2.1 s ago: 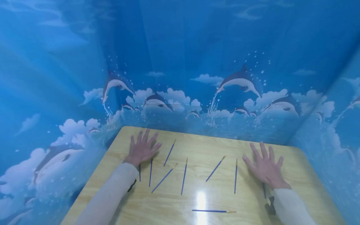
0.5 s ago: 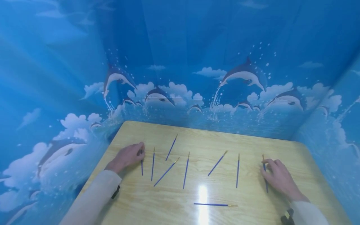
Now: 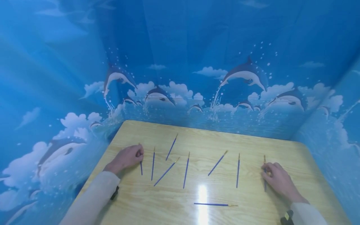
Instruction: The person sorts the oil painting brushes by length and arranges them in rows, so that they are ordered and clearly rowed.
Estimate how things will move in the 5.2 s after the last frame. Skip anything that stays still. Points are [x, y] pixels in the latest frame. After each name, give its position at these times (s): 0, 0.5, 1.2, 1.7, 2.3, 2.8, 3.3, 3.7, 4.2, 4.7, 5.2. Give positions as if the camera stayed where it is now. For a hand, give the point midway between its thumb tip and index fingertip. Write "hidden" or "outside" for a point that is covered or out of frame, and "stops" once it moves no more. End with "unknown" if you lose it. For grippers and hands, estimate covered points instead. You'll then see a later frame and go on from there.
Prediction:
blue paintbrush: [265, 173] [265, 168] [265, 161] [248, 156] [221, 152] [209, 149] [203, 149] stops
right hand: [262, 170] [265, 169] [267, 163] [246, 152] [219, 147] [207, 147] [200, 147] [199, 148] [202, 145] [213, 146] [229, 154]

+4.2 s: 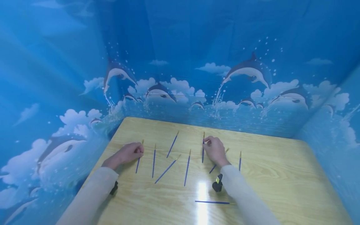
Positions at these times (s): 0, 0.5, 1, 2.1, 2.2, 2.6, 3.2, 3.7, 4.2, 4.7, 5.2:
blue paintbrush: [240, 168] [240, 168] [240, 168] [243, 169] [245, 170] [247, 166] [248, 167] [238, 166] [223, 176] [206, 184] [194, 189]
right hand: [203, 143] [214, 144] [231, 152] [242, 164] [243, 164] [247, 166] [247, 167] [236, 164] [219, 168] [203, 177] [191, 183]

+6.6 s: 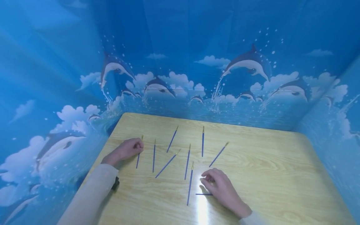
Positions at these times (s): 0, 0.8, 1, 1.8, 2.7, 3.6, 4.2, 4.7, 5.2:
blue paintbrush: [214, 195] [219, 192] [220, 190] [224, 187] [215, 185] [198, 182] stops
right hand: [201, 180] [216, 193] [218, 193] [223, 189] [211, 183] [194, 180] [194, 181] [197, 176] [218, 155]

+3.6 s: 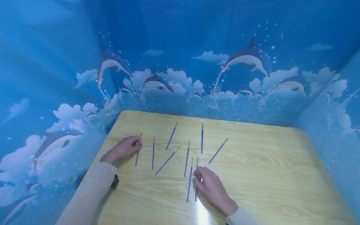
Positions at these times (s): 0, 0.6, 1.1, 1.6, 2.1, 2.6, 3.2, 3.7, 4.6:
blue paintbrush: [218, 151] [218, 151] [218, 151] [218, 151] [218, 151] [223, 153] [228, 148] [229, 143] [213, 140]
right hand: [194, 177] [193, 178] [196, 174] [217, 152] [216, 147] [223, 149] [229, 149] [228, 142] [211, 137]

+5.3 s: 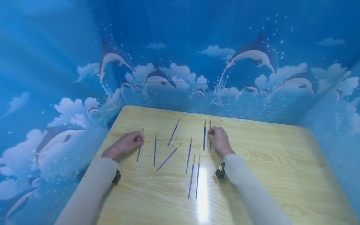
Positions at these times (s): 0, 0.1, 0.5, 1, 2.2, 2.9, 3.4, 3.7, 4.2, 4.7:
blue paintbrush: [140, 145] [140, 145] [140, 146] [136, 141] [154, 144] [175, 166] [197, 175] [202, 178] [201, 155] [198, 137]
left hand: [142, 142] [143, 142] [142, 144] [136, 141] [155, 142] [179, 161] [200, 170] [206, 174] [204, 152] [201, 133]

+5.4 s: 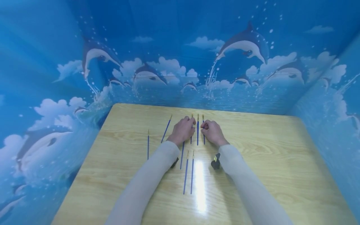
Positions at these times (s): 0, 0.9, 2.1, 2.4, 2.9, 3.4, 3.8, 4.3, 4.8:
blue paintbrush: [183, 152] [183, 151] [176, 153] [176, 162] [178, 172] stops
left hand: [194, 126] [182, 140] [179, 150] [179, 156] [183, 165] [183, 164] [183, 162] [169, 149] [168, 149]

